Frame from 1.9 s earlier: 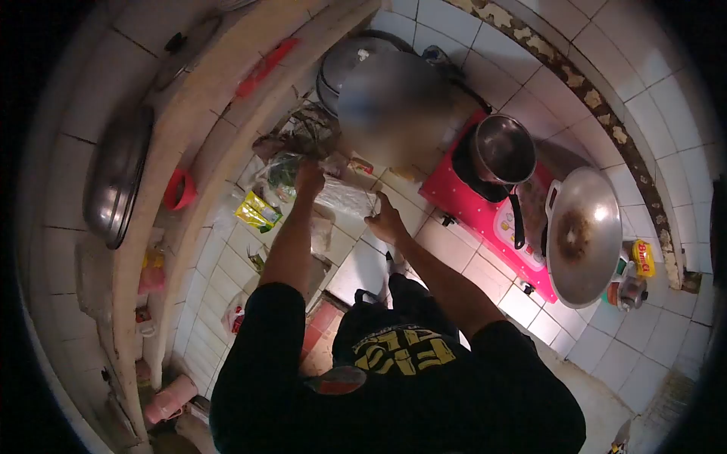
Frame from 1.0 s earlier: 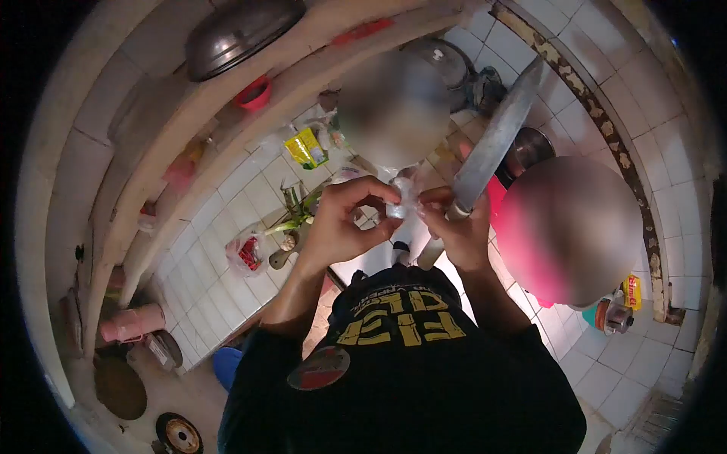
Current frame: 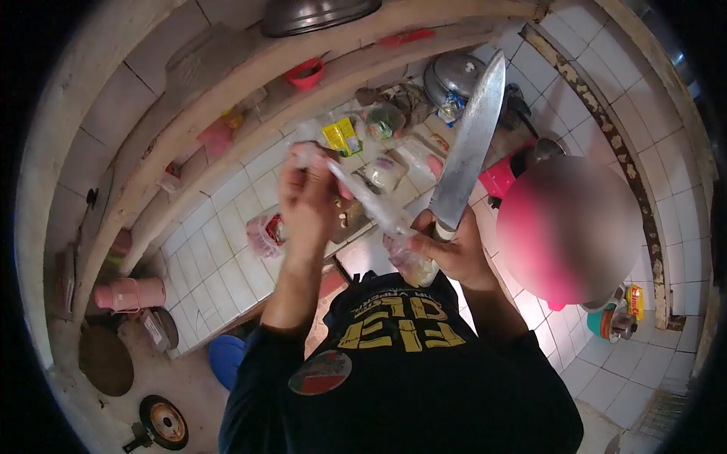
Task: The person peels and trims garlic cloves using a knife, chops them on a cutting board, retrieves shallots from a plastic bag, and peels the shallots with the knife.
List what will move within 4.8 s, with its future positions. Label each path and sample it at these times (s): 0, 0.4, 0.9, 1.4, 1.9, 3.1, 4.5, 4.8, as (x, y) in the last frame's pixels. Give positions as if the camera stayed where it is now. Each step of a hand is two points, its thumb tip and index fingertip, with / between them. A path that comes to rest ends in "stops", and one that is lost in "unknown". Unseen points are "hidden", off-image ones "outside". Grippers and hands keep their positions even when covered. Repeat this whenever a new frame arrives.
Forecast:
large knife with white handle: (463, 157) (466, 152) (462, 142) (483, 151) (462, 163) (466, 132) (408, 142) (423, 121)
clear plastic bag of shallots: (400, 238) (390, 232) (392, 198) (401, 183) (402, 205) (379, 200) (382, 220) (387, 208)
left hand: (323, 160)/(325, 157) (388, 247)/(382, 173) (393, 199)/(370, 159) (400, 211)/(364, 170) (405, 217)/(403, 207) (332, 213)/(332, 207) (352, 232)/(356, 232) (363, 232)/(366, 230)
right hand: (408, 246)/(425, 178) (401, 220)/(425, 157) (413, 202)/(425, 149) (425, 205)/(442, 150) (413, 224)/(419, 174) (423, 173)/(429, 135) (407, 179)/(407, 152) (417, 167)/(417, 134)

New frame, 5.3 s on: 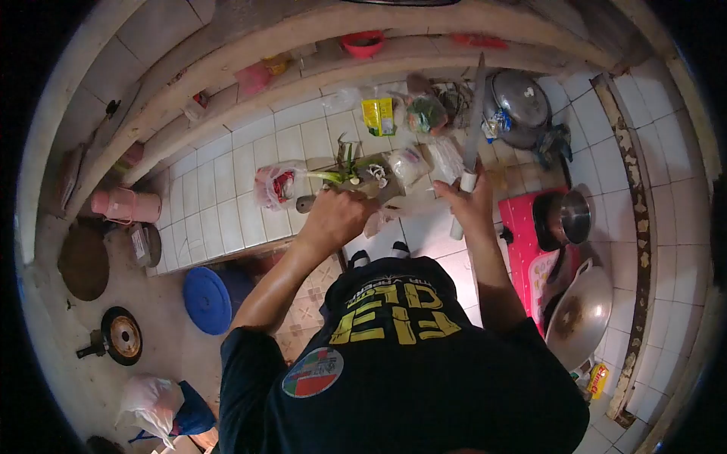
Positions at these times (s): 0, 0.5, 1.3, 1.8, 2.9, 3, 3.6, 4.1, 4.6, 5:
large knife with white handle: (473, 142) (441, 161) (431, 169) (434, 170) (435, 161) (429, 159) (427, 148) (416, 145) (429, 152) (436, 152)
clear plastic bag of shallots: (393, 212) (408, 214) (385, 217) (387, 211) (398, 203) (395, 202) (394, 198) (395, 208) (401, 211) (401, 206)
left hand: (364, 221)/(373, 198) (388, 224)/(395, 219) (372, 205)/(373, 217) (346, 192)/(356, 191) (365, 224)/(378, 199) (370, 224)/(372, 191) (363, 231)/(371, 184) (391, 243)/(385, 193) (384, 240)/(373, 185) (373, 228)/(383, 212)
right hand: (438, 185)/(458, 153) (419, 201)/(448, 149) (427, 208)/(441, 171) (424, 200)/(422, 188) (433, 197)/(428, 180) (428, 202)/(424, 183) (441, 201)/(417, 181) (438, 209)/(414, 186) (446, 216)/(424, 197) (450, 213)/(429, 191)

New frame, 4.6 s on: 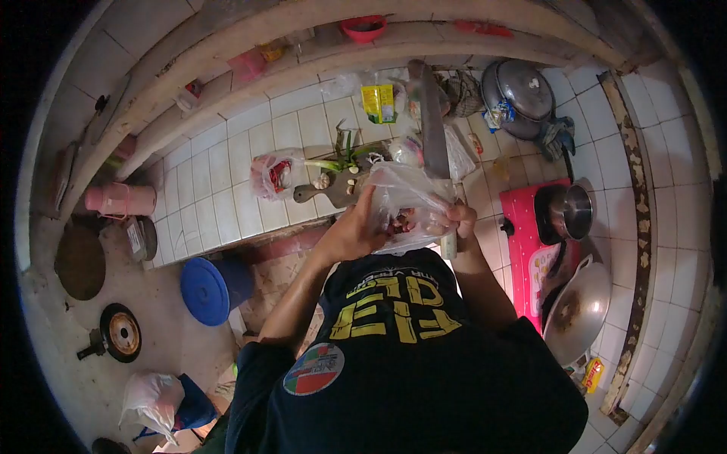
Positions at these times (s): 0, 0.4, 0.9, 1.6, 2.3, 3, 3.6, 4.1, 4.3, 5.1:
large knife with white handle: (435, 145) (442, 146) (449, 138) (450, 131) (377, 158) (405, 182) (391, 178) (390, 151) (398, 150) (421, 200)
clear plastic bag of shallots: (407, 210) (407, 205) (420, 202) (422, 183) (319, 193) (292, 171) stops
small purple shallot: hidden hidden (401, 204) (390, 187) hidden hidden hidden (353, 193) (357, 194) (350, 183)
left hand: (386, 236)/(375, 179) (375, 224)/(386, 208) (382, 226)/(410, 194) (396, 196)/(390, 187) (300, 193)/(303, 191) (280, 165)/(282, 162) (303, 194)/(298, 188) (366, 194)/(362, 184) (369, 195)/(365, 186) (338, 179)/(334, 180)
right hand: (451, 213)/(429, 192) (456, 210)/(433, 186) (461, 206)/(440, 175) (452, 184)/(442, 157) (367, 193)/(372, 175) (387, 210)/(398, 189) (381, 217)/(392, 193) (367, 188)/(393, 153) (375, 187)/(398, 154) (404, 224)/(422, 195)

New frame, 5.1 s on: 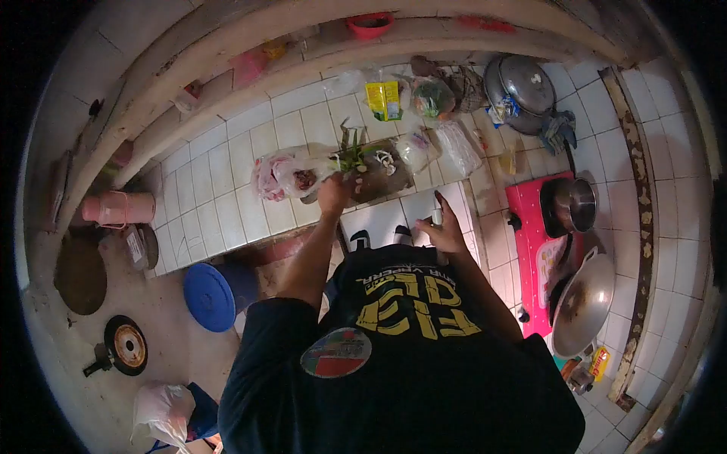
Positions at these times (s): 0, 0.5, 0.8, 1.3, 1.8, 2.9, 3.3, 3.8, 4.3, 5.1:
large knife with white handle: (435, 199) (374, 187) (377, 187) (396, 196) (405, 204) (410, 212) (406, 212) (410, 209) (413, 211) (411, 215)
left hand: (347, 179)/(342, 180) (312, 183)/(312, 182) (316, 185)/(312, 179) (323, 188)/(316, 182) (323, 184)/(321, 175) (320, 174)/(319, 173) (314, 172)/(317, 178) (311, 174)/(308, 175) (317, 177)/(317, 175) (317, 174)/(311, 172)
right hand: (420, 223)/(436, 193) (380, 220)/(390, 192) (380, 222)/(389, 194) (390, 223)/(402, 196) (396, 226)/(408, 201) (403, 233)/(416, 209) (399, 230)/(408, 206) (406, 229)/(414, 205) (410, 230)/(416, 209) (405, 234)/(411, 213)

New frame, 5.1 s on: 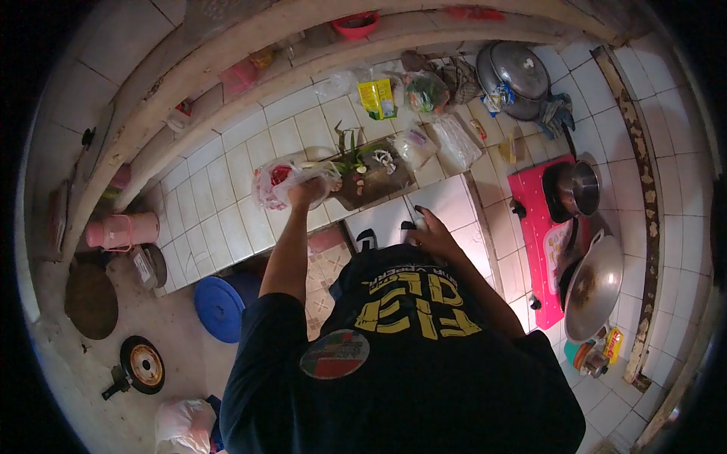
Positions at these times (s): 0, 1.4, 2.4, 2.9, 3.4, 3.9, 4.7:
large knife with white handle: (415, 213) (440, 156) (404, 179) (402, 210) (396, 204) (389, 200) (425, 149)
clear plastic bag of shallots: (311, 182) (322, 193) stops
round reddish shallot: hidden (410, 183) (409, 192) hidden hidden hidden (427, 188)
left hand: (317, 179)/(311, 178) (412, 195)/(412, 173) (410, 195)/(409, 173) (421, 207)/(426, 189) (416, 208)/(421, 196) (404, 219)/(414, 214) (430, 199)/(426, 180)
right hand: (410, 234)/(415, 211) (429, 199)/(441, 153) (438, 219)/(427, 162) (448, 244)/(448, 182) (453, 246)/(443, 185) (452, 252)/(438, 190) (456, 207)/(440, 183)

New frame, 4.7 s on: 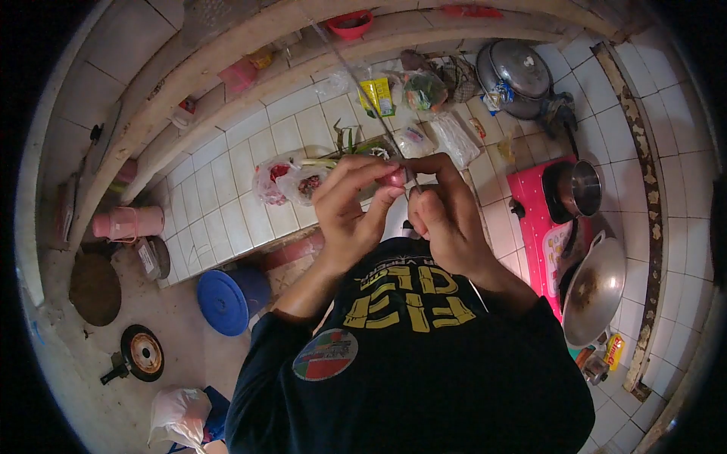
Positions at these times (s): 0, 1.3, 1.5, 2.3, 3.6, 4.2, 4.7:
large knife with white handle: (389, 138) (376, 158) (377, 157) (386, 152) (413, 143) (412, 139) (425, 132)
round reddish shallot: (394, 177) (347, 195) (345, 196) (351, 174) (408, 192) (408, 189) (400, 181)
left hand: (398, 188)/(393, 169) (342, 194)/(348, 189) (339, 197)/(344, 191) (355, 178)/(353, 164) (408, 211)/(402, 185) (407, 203)/(401, 180) (397, 195)/(400, 166)
right hand: (418, 193)/(406, 171) (378, 173)/(389, 157) (380, 174)/(390, 160) (409, 174)/(396, 163) (454, 228)/(427, 185) (456, 219)/(427, 185) (466, 223)/(434, 182)

